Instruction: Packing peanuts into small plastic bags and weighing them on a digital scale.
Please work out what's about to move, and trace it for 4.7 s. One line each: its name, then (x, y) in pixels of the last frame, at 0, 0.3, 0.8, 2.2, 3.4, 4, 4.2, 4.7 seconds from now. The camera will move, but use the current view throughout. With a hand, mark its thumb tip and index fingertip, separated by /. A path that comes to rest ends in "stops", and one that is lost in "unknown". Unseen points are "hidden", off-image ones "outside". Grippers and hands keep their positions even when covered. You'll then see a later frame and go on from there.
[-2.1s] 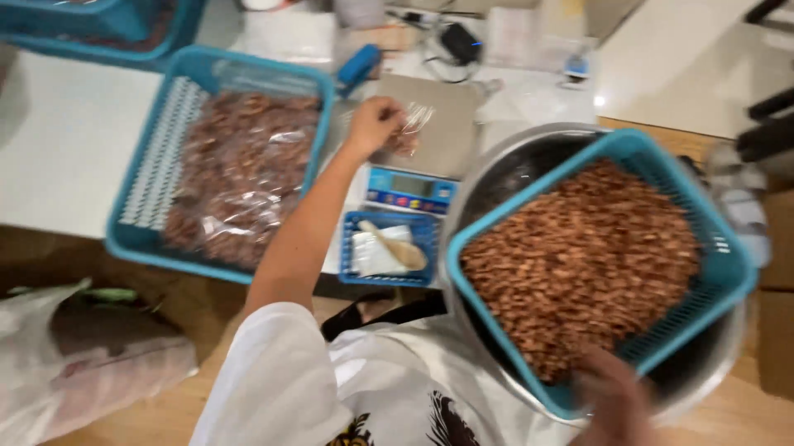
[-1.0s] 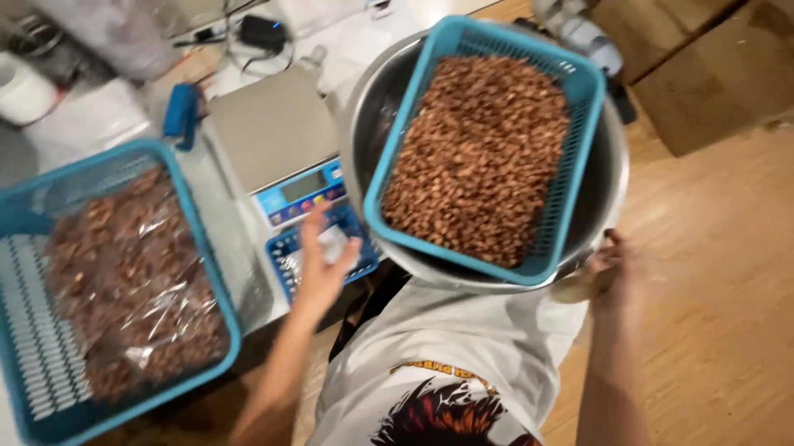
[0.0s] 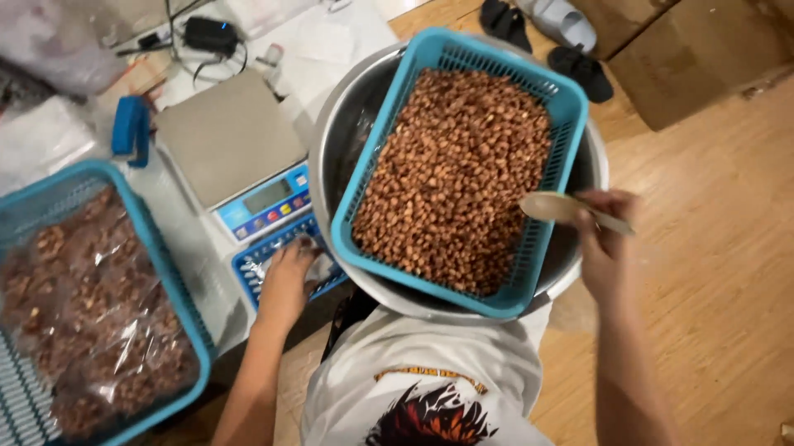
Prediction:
cream and green plastic spoon: (573, 212) (510, 190) (515, 195) (512, 189) (501, 182) (510, 190) (511, 186) (488, 182)
small clear bag of peanuts: hidden (307, 256) (378, 206) (239, 161) stops
small clear bag of peanuts: hidden hidden hidden (304, 255) (432, 230) (413, 228) (427, 213) (447, 211)
left hand: (317, 283)/(318, 258) (309, 265)/(307, 245) (371, 213)/(370, 204) (301, 253)/(304, 244) (440, 208)/(434, 176) (409, 210)/(413, 202) (423, 213)/(422, 202) (452, 217)/(446, 187)
right hand: (587, 210)/(600, 204) (504, 187)/(511, 183) (524, 181)/(532, 177) (504, 188)/(515, 182) (505, 176)/(511, 176) (508, 188)/(516, 185) (520, 172)/(533, 167) (484, 172)/(493, 168)

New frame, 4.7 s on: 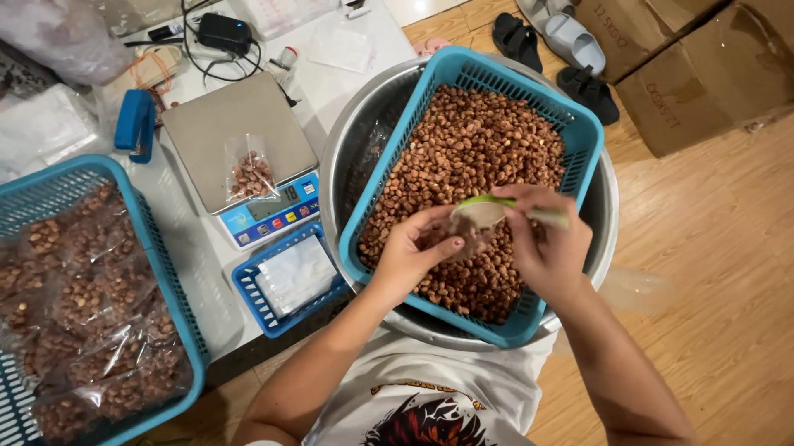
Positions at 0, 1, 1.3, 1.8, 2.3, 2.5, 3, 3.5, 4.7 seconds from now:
cream and green plastic spoon: (506, 211) (527, 222) (513, 231) (519, 261) (530, 260) (534, 263) (526, 218) (544, 209) (538, 217)
small clear bag of peanuts: (251, 171) (206, 132) (267, 184) (426, 321) (85, 242) (113, 243) hidden hidden hidden
small clear bag of peanuts: (460, 234) (252, 163) stops
small clear bag of peanuts: hidden hidden hidden hidden hidden hidden (309, 262) (435, 249) (312, 188)
left hand: (466, 242)/(461, 210) (204, 125)/(186, 120) (235, 181)/(259, 173) (422, 309)/(436, 278) (118, 249)/(124, 223) (155, 242)/(117, 231) (336, 284)/(338, 276) (432, 253)/(429, 230) (293, 165)/(301, 159)
right hand: (505, 202)/(516, 199) (538, 213)/(551, 211) (522, 222)/(531, 219) (525, 263)/(522, 255) (544, 252)/(561, 257) (551, 254)/(546, 250) (522, 215)/(535, 199) (554, 201)/(568, 197) (554, 209)/(572, 207)

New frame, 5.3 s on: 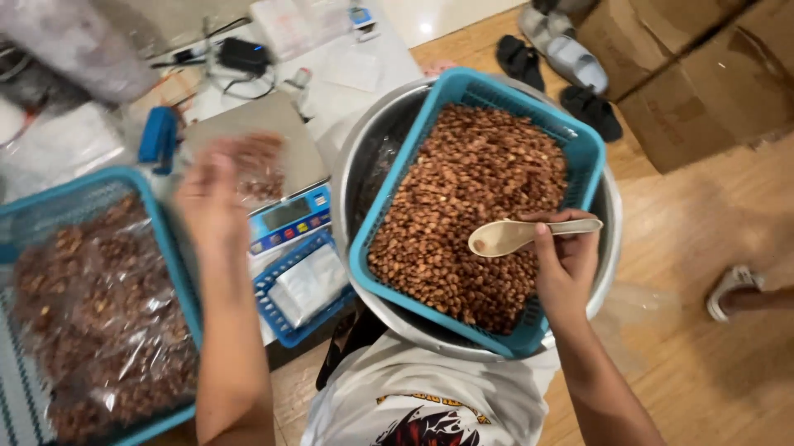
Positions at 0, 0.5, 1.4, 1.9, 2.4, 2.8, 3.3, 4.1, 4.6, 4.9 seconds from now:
cream and green plastic spoon: (531, 232) (493, 244) (529, 234) (541, 224) (532, 222) (528, 242) (540, 240) (530, 246) (541, 245) (532, 255)
small clear bag of peanuts: (248, 154) (386, 293) hidden hidden hidden hidden hidden hidden hidden hidden
small clear bag of peanuts: (263, 183) (263, 183) (263, 183) (263, 183) (263, 183) (263, 183) (264, 182) (458, 295) (172, 272) (99, 277)
small clear bag of peanuts: hidden hidden (316, 274) (435, 254) (440, 254) (265, 170) stops
left hand: (233, 146)/(231, 137) (375, 274)/(392, 273) (335, 300)/(339, 288) (432, 255)/(432, 237) (441, 238)/(440, 223) (245, 150)/(250, 154) (230, 174)/(246, 173) (463, 283)/(468, 259) (190, 259)/(204, 253) (121, 268)/(86, 257)
right hand: (539, 223)/(557, 219) (500, 235)/(508, 241) (520, 232)/(530, 227) (552, 211)/(565, 208) (537, 219)/(544, 220) (538, 236)/(550, 235) (552, 232)/(564, 232) (545, 240)/(559, 241) (547, 234)/(555, 249) (545, 242)/(572, 214)

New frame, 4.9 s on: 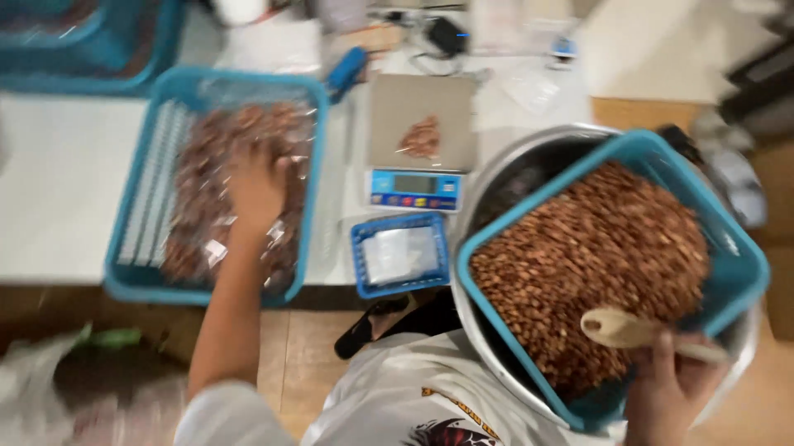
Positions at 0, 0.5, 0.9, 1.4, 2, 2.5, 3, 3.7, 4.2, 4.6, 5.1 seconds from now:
cream and green plastic spoon: (648, 336) (650, 320) (635, 313) (664, 318) (683, 342) (681, 351) (692, 326) (624, 311) (647, 321) (662, 322) (653, 337)
small clear bag of peanuts: (421, 136) (421, 136) (421, 136) (421, 136) (421, 136) (336, 80) (244, 125) hidden hidden hidden hidden
small clear bag of peanuts: hidden (415, 246) (498, 264) (585, 311) (457, 170) (417, 142) (417, 142) (417, 142) (417, 142) (417, 142) (366, 89)
small clear bag of peanuts: hidden hidden hidden hidden hidden hidden hidden (427, 239) (577, 307) (489, 206) (414, 146)
left hand: (285, 156)/(264, 134) (417, 271)/(424, 268) (507, 264)/(505, 252) (593, 322)/(596, 292) (458, 141)/(465, 156) (332, 75)/(316, 60) (279, 149)/(260, 120) (435, 225)/(436, 220) (593, 317)/(600, 285) (494, 176)/(503, 178) (367, 78)/(349, 60)
right hand: (671, 331)/(720, 319) (644, 317)/(657, 316) (645, 310)/(657, 313) (668, 309)/(685, 316) (702, 340)/(719, 349) (699, 346)/(715, 354) (717, 325)/(737, 335) (639, 308)/(647, 307) (642, 318)/(649, 327) (667, 323)/(673, 319) (669, 336)/(680, 338)

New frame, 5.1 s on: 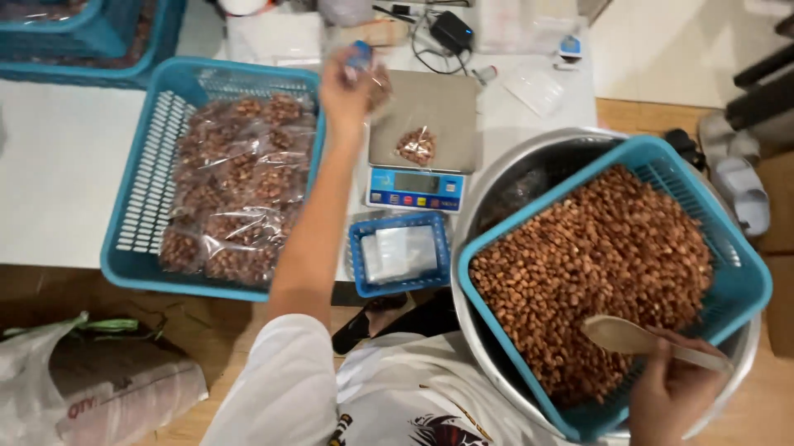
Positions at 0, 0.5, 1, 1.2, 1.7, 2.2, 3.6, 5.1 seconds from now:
cream and green plastic spoon: (651, 343) (686, 324) (640, 323) (628, 316) (670, 311) (715, 315) (556, 313) (677, 310)
small clear bag of peanuts: (370, 82) (296, 98) hidden hidden hidden hidden hidden hidden
small clear bag of peanuts: (416, 144) (416, 144) (416, 144) (416, 144) (416, 144) (416, 144) (474, 324) hidden
small clear bag of peanuts: hidden hidden (411, 247) (421, 240) (587, 301) (595, 302) (418, 147) (418, 147)
left hand: (371, 71)/(353, 52) (306, 109)/(297, 84) (417, 258)/(425, 258) (430, 223)/(433, 219) (601, 320)/(608, 286) (621, 306)/(625, 284) (475, 311)/(493, 299) (540, 284)/(547, 269)
right hand: (668, 343)/(680, 346) (710, 324)/(704, 321) (625, 317)/(639, 318) (627, 314)/(635, 315) (676, 301)/(693, 312) (739, 314)/(758, 326) (572, 309)/(579, 316) (695, 306)/(708, 312)

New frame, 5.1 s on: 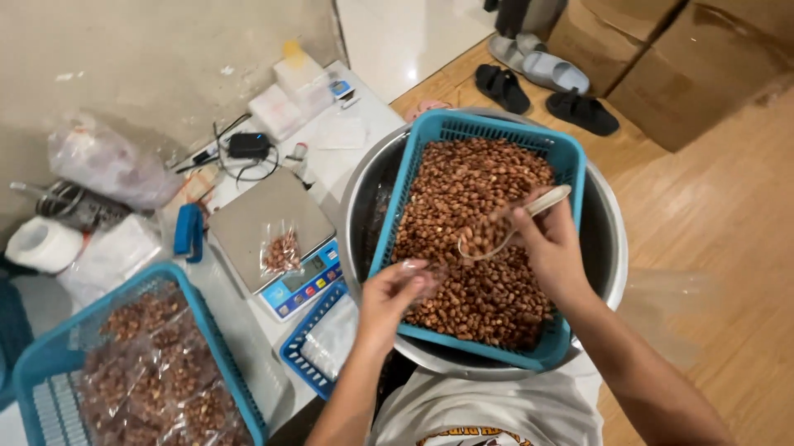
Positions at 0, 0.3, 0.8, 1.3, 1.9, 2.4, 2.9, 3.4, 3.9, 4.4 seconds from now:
cream and green plastic spoon: (512, 223) (491, 249) (513, 255) (530, 250) (542, 198) (510, 243) (497, 246) (530, 222) (519, 252) (519, 259)
small clear bag of peanuts: (280, 249) (280, 249) (280, 249) (215, 248) hidden hidden hidden hidden hidden hidden
small clear bag of peanuts: (424, 278) (464, 267) (314, 254) (274, 245) (274, 245) (274, 245) (274, 245) (274, 245) (232, 227) (391, 319)
small clear bag of peanuts: hidden hidden hidden hidden hidden (335, 305) (463, 269) (371, 263) (270, 245) (270, 245)
left hand: (423, 280)/(422, 263) (470, 271)/(466, 247) (302, 234)/(307, 234) (206, 252)/(179, 245) (317, 332)/(311, 321) (324, 296)/(323, 292) (464, 282)/(456, 252) (351, 242)/(356, 241) (229, 220)/(204, 216) (372, 306)/(394, 300)
right hand: (518, 211)/(528, 208) (489, 247)/(485, 245) (520, 245)/(528, 238) (533, 241)/(545, 233) (542, 200)/(544, 191) (505, 243)/(512, 236) (503, 230)/(513, 229) (537, 212)/(549, 210) (521, 240)/(530, 236) (525, 248)/(533, 245)

